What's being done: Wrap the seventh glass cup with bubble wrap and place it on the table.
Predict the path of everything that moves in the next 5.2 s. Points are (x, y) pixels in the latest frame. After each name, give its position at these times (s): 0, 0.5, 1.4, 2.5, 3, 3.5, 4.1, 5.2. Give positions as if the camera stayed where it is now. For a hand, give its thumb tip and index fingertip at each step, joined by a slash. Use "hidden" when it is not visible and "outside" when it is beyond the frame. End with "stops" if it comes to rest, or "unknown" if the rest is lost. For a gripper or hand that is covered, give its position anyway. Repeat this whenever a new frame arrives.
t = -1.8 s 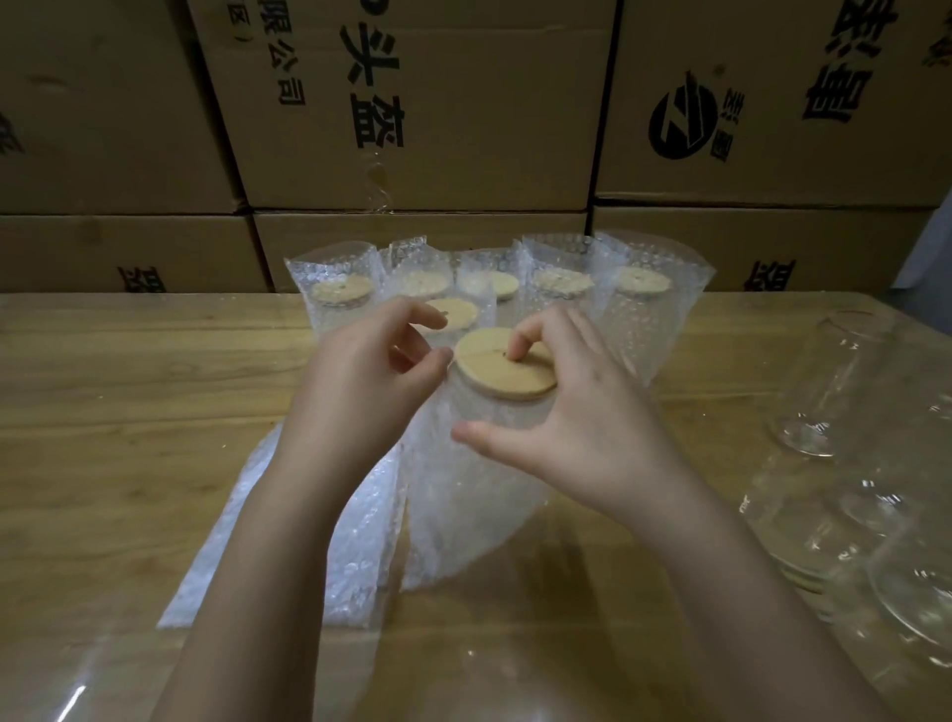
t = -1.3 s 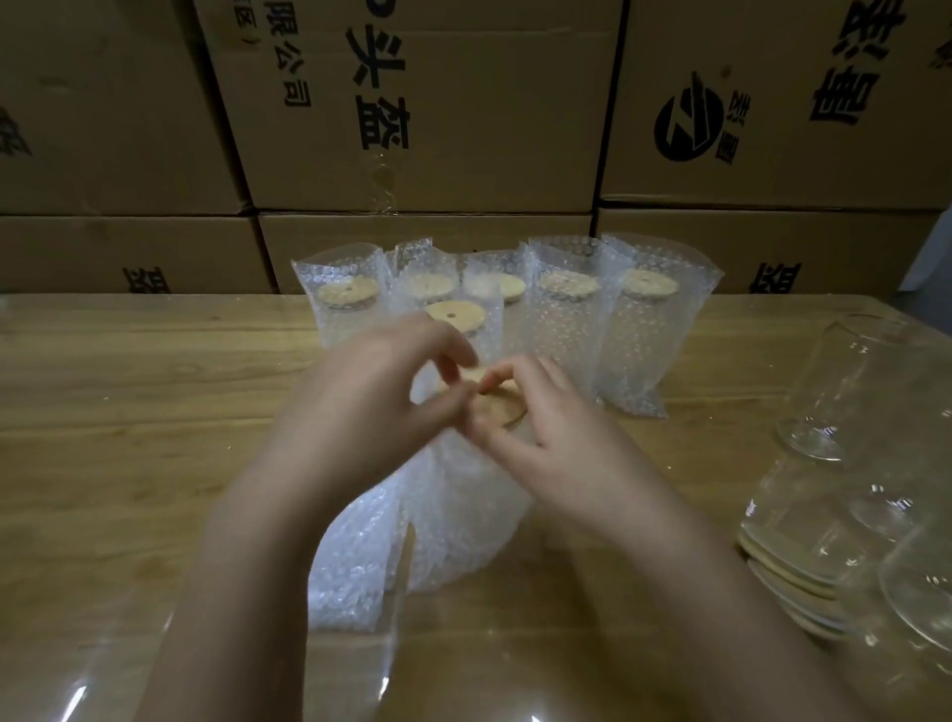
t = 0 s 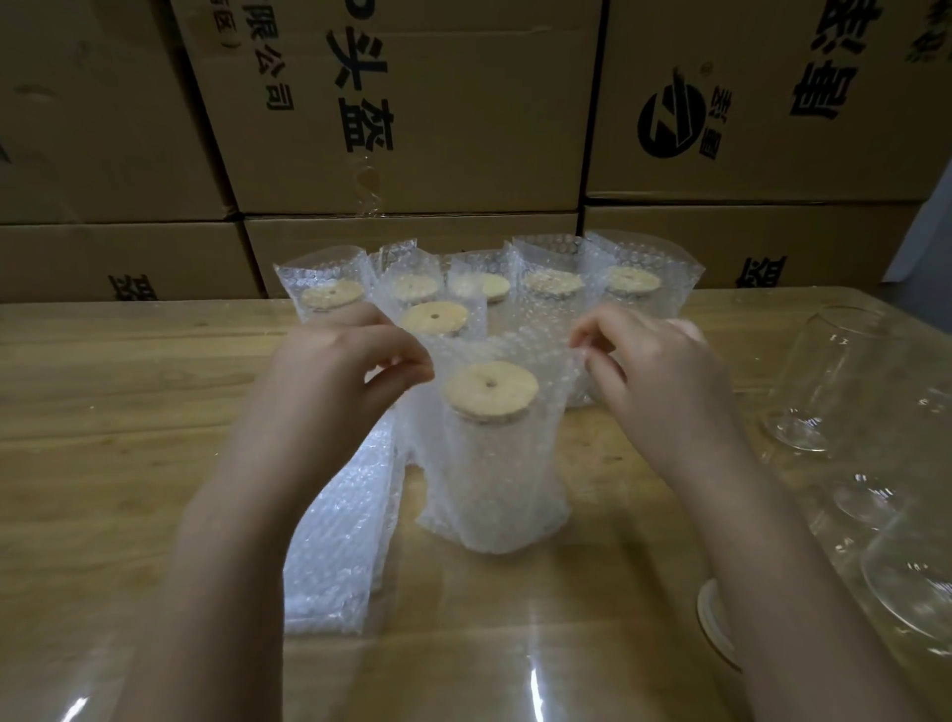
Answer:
glass cup with wooden lid: (494, 454) (505, 461) (507, 450) (509, 443) (578, 395) (519, 378) stops
bubble wrap bag: (494, 447) (502, 452) (505, 443) (502, 447) (570, 395) (519, 378) (525, 375) (527, 373)
left hand: (422, 371)/(427, 369) (437, 365)/(429, 363) (419, 354)/(426, 351) (493, 400)/(482, 378) (404, 408)/(394, 417) (430, 400)/(401, 357) (426, 415)/(394, 394) (429, 431)/(411, 414)
right hand: (585, 346)/(575, 345) (576, 384)/(579, 387) (591, 343)/(597, 353) (498, 445)/(504, 370) (544, 360)/(611, 314) (487, 341)/(564, 299) (515, 391)/(584, 356) (520, 459)/(567, 402)

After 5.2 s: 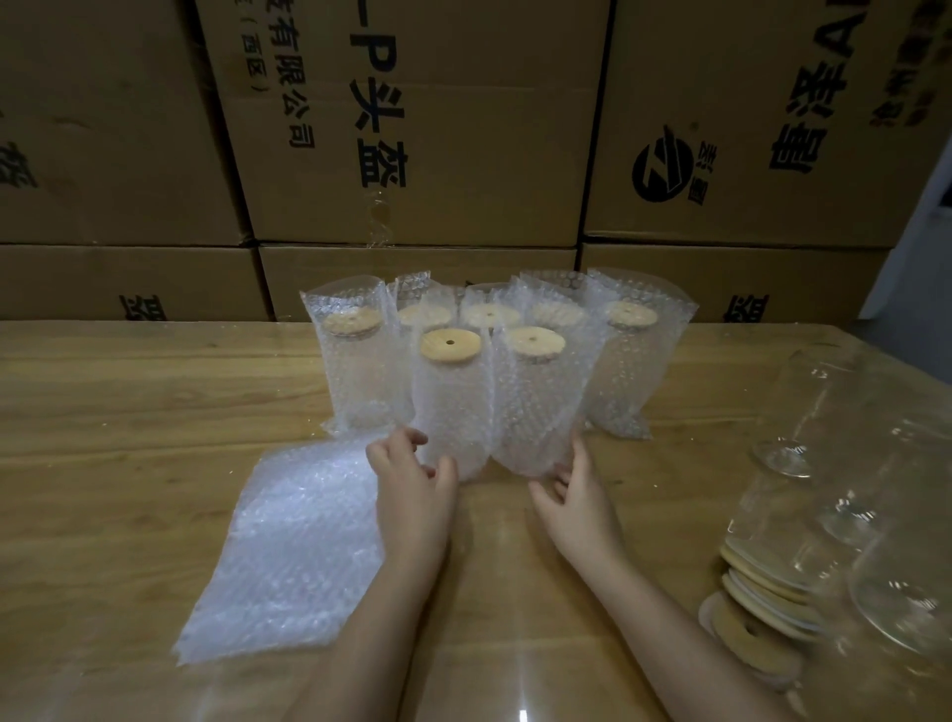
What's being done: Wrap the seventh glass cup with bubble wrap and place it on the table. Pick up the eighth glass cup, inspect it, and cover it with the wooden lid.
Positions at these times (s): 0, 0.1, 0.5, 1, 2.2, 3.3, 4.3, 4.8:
clear glass cup: (910, 563) (910, 563) (910, 563) (910, 563) (525, 494) (530, 498) (517, 494) (505, 474)
left hand: (442, 452)/(426, 435) (452, 454)/(441, 453) (494, 525)/(500, 520) (507, 535)/(508, 532) (485, 482)/(459, 458) (482, 469)/(477, 460) (439, 459)/(467, 464) (442, 465)/(453, 452)
right hand: (526, 481)/(570, 427) (528, 493)/(558, 443) (520, 530)/(509, 503) (909, 419)/(934, 402) (602, 489)/(592, 487) (610, 488)/(611, 442) (630, 488)/(579, 468) (589, 496)/(590, 445)

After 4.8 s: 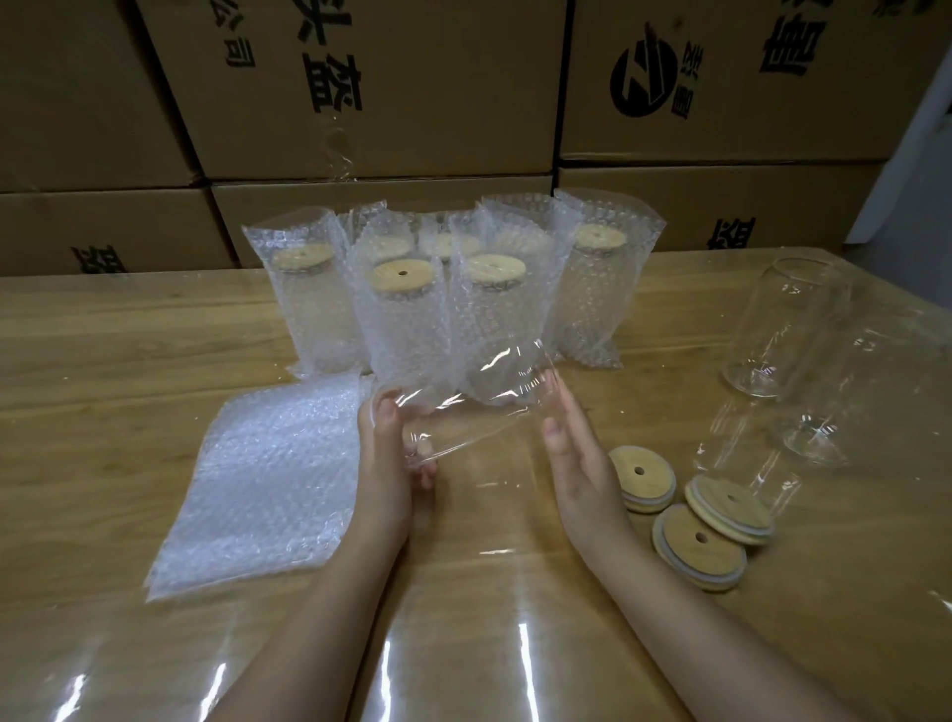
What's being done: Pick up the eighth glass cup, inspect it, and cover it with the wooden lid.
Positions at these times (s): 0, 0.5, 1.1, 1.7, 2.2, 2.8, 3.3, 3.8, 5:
clear glass cup: (464, 405) (488, 421) (489, 445) (487, 450) (473, 455) (490, 446) (516, 435) (543, 434) (486, 454)
left hand: (394, 397)/(410, 385) (439, 411)/(420, 375) (423, 418)/(431, 389) (422, 408)/(454, 409) (417, 407)/(437, 404) (438, 418)/(447, 391) (477, 434)/(472, 392) (534, 432)/(514, 386) (447, 393)/(464, 380)
right hand: (541, 420)/(546, 371) (553, 412)/(566, 358) (569, 409)/(547, 374) (528, 448)/(537, 390) (494, 480)/(520, 396) (548, 418)/(541, 397) (576, 402)/(565, 376) (560, 407)/(608, 359) (466, 493)/(444, 441)

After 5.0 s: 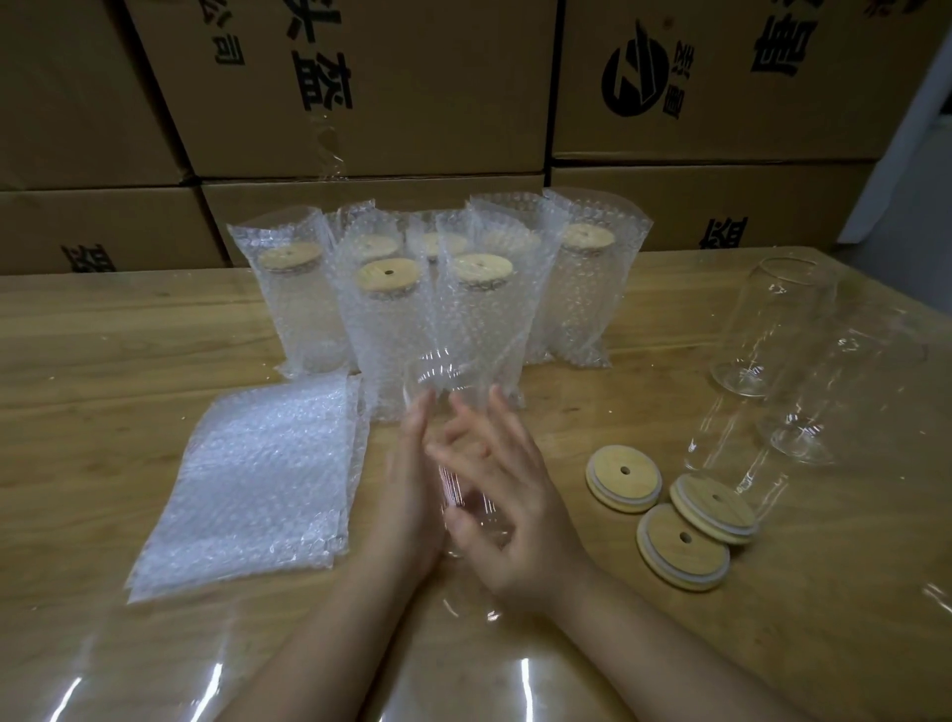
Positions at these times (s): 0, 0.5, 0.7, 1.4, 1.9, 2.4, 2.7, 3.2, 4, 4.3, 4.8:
clear glass cup: (464, 454) (473, 447) (495, 450) (522, 428) (521, 440) (515, 447) (511, 446) (498, 430) (482, 419) stops
round wooden lid: (623, 475) (623, 475) (623, 475) (623, 475) (623, 475) (623, 475) (623, 475) (623, 475) (588, 420) (549, 287) (469, 343)
left hand: (430, 392)/(449, 380) (432, 388)/(465, 371) (477, 408)/(459, 366) (546, 475)/(454, 370) (550, 488)/(471, 365) (543, 480)/(517, 382) (504, 484)/(532, 395) (518, 457)/(458, 366) (522, 449)/(432, 360) (523, 454)/(448, 368) (522, 453)/(449, 368)
right hand: (448, 493)/(427, 441) (484, 431)/(484, 375) (529, 407)/(529, 356) (511, 414)/(476, 423) (513, 423)/(500, 415) (582, 383)/(525, 383) (573, 390)/(540, 368) (563, 405)/(535, 385) (572, 434)/(568, 379) (546, 316)/(574, 243) (471, 386)/(490, 326)

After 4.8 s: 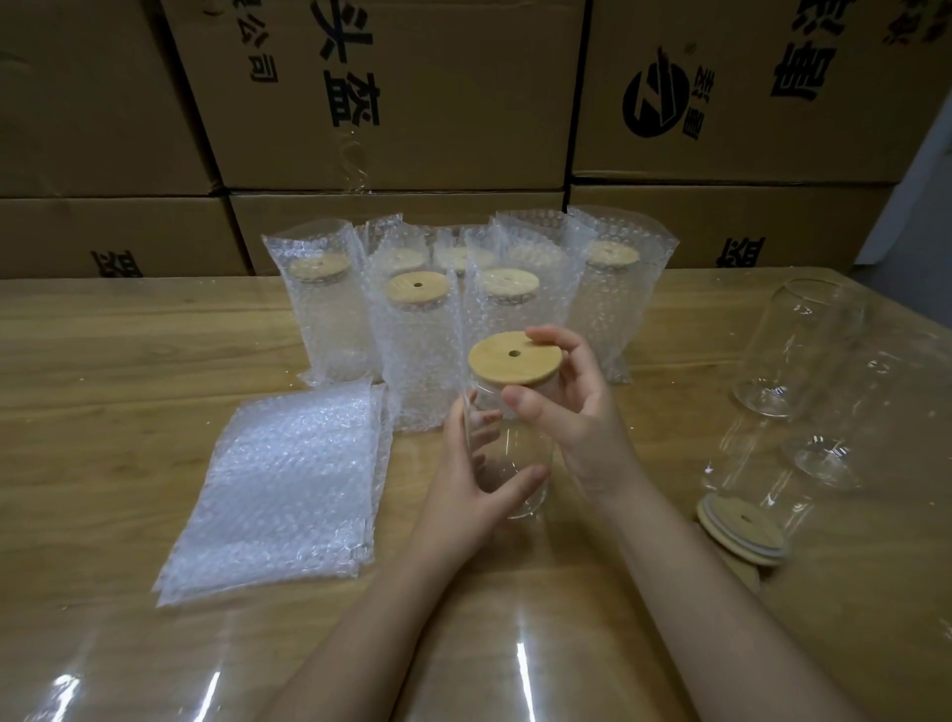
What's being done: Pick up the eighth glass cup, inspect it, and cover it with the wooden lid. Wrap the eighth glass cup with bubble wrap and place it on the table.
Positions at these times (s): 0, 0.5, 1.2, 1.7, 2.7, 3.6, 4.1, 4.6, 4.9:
bubble wrap bag: (283, 488) (283, 488) (283, 488) (283, 488) (304, 487) (386, 340) (402, 391) (417, 435) (394, 389)
left hand: (551, 467)/(477, 380) (546, 462)/(478, 385) (568, 369)/(519, 315) (473, 366)/(506, 365) (296, 419)/(299, 424) (277, 261)/(328, 224) unknown
right hand: (504, 399)/(522, 340) (521, 381)/(521, 355) (474, 465)/(507, 380) (485, 453)/(510, 391) (559, 389)/(518, 391) (499, 307)/(490, 273) (464, 357)/(412, 241) (461, 313)/(427, 319) (453, 303)/(526, 372)

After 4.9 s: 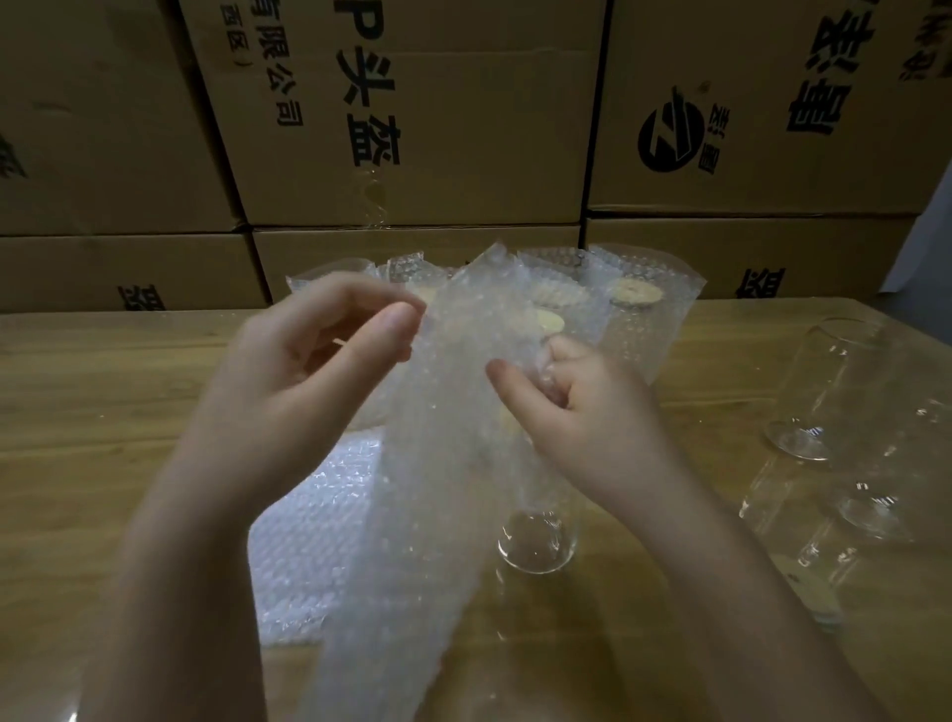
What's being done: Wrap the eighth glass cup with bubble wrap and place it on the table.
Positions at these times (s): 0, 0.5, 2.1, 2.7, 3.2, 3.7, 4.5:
bubble wrap bag: (439, 469) (441, 406) (450, 392) (474, 371) (498, 349) (456, 447) (448, 454)
left hand: (418, 311)/(443, 302) (374, 332)/(353, 297) (425, 334)/(423, 337) unknown
right hand: (486, 357)/(564, 430) (504, 386)/(539, 441) (486, 381)/(460, 386) unknown

